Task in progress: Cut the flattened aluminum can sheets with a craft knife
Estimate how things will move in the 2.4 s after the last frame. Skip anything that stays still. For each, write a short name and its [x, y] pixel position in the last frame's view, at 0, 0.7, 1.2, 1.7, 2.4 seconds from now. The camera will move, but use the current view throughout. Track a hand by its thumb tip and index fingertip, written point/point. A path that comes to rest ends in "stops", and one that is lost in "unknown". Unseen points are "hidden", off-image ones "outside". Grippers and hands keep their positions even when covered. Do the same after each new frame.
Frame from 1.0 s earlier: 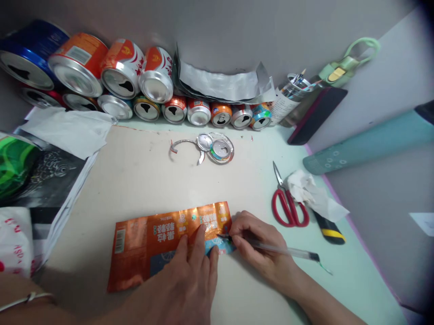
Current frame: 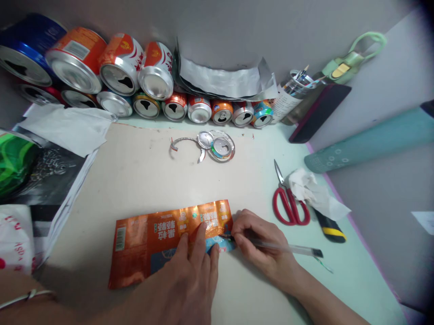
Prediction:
pen-style craft knife with clear barrel: [271, 246] [271, 246] [278, 237] [275, 249] outside
left hand: [208, 280]/[217, 249] [206, 279]/[217, 250] [205, 261]/[218, 245] unknown
right hand: [235, 232]/[239, 244] [236, 235]/[239, 248] [252, 218]/[235, 213] [247, 240]/[247, 236] [212, 296]/[242, 316]

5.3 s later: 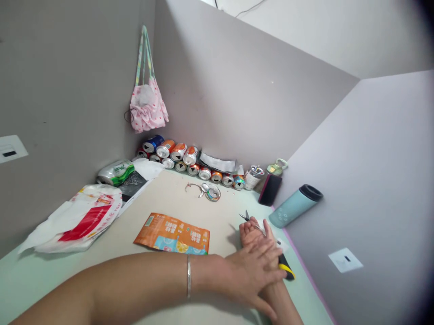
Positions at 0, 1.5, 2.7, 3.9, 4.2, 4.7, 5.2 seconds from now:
pen-style craft knife with clear barrel: hidden [250, 226] [220, 243] [224, 246] stops
left hand: outside/[292, 276] [180, 242]/[209, 231] [195, 234]/[200, 233] [189, 248]/[197, 236] [188, 244]/[196, 234] [187, 250]/[196, 234] [188, 250]/[196, 234]
right hand: [264, 219]/[250, 220] [252, 213]/[236, 217] [205, 231]/[214, 247] [209, 235]/[218, 247] [209, 235]/[218, 247] [209, 237]/[217, 248] [211, 239]/[219, 249]

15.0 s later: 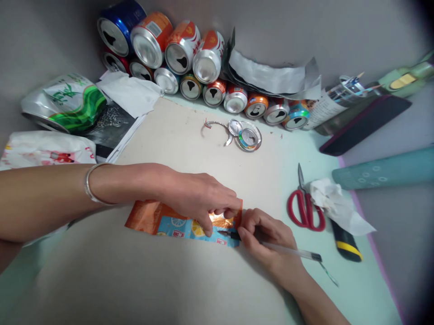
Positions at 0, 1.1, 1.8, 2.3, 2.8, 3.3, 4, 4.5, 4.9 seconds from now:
right hand: [239, 227]/[256, 242] [240, 219]/[254, 236] [239, 219]/[252, 237] [238, 222]/[253, 237] [237, 223]/[253, 239] [237, 224]/[253, 240] [238, 225]/[253, 241] [239, 225]/[255, 242] [237, 221]/[250, 235]

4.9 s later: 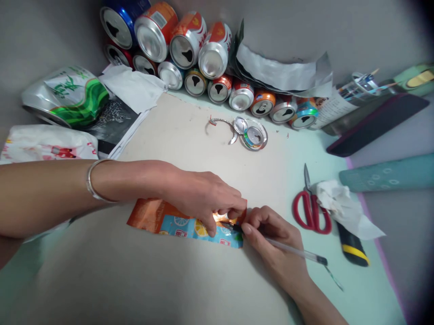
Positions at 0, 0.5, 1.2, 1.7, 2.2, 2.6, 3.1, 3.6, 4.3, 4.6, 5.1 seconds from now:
left hand: [213, 233]/[226, 218] [214, 232]/[226, 218] [210, 228]/[227, 218] [211, 233]/[227, 219] [207, 223]/[223, 219] [208, 224]/[223, 218] [208, 227]/[224, 220] stops
right hand: [242, 222]/[255, 237] [242, 221]/[256, 238] [241, 225]/[256, 240] [239, 226]/[256, 242] [239, 227]/[257, 244] [244, 223]/[259, 239] [238, 222]/[252, 237] [238, 224]/[252, 240] [238, 227]/[252, 242] [239, 227]/[254, 244] [238, 229]/[254, 245]

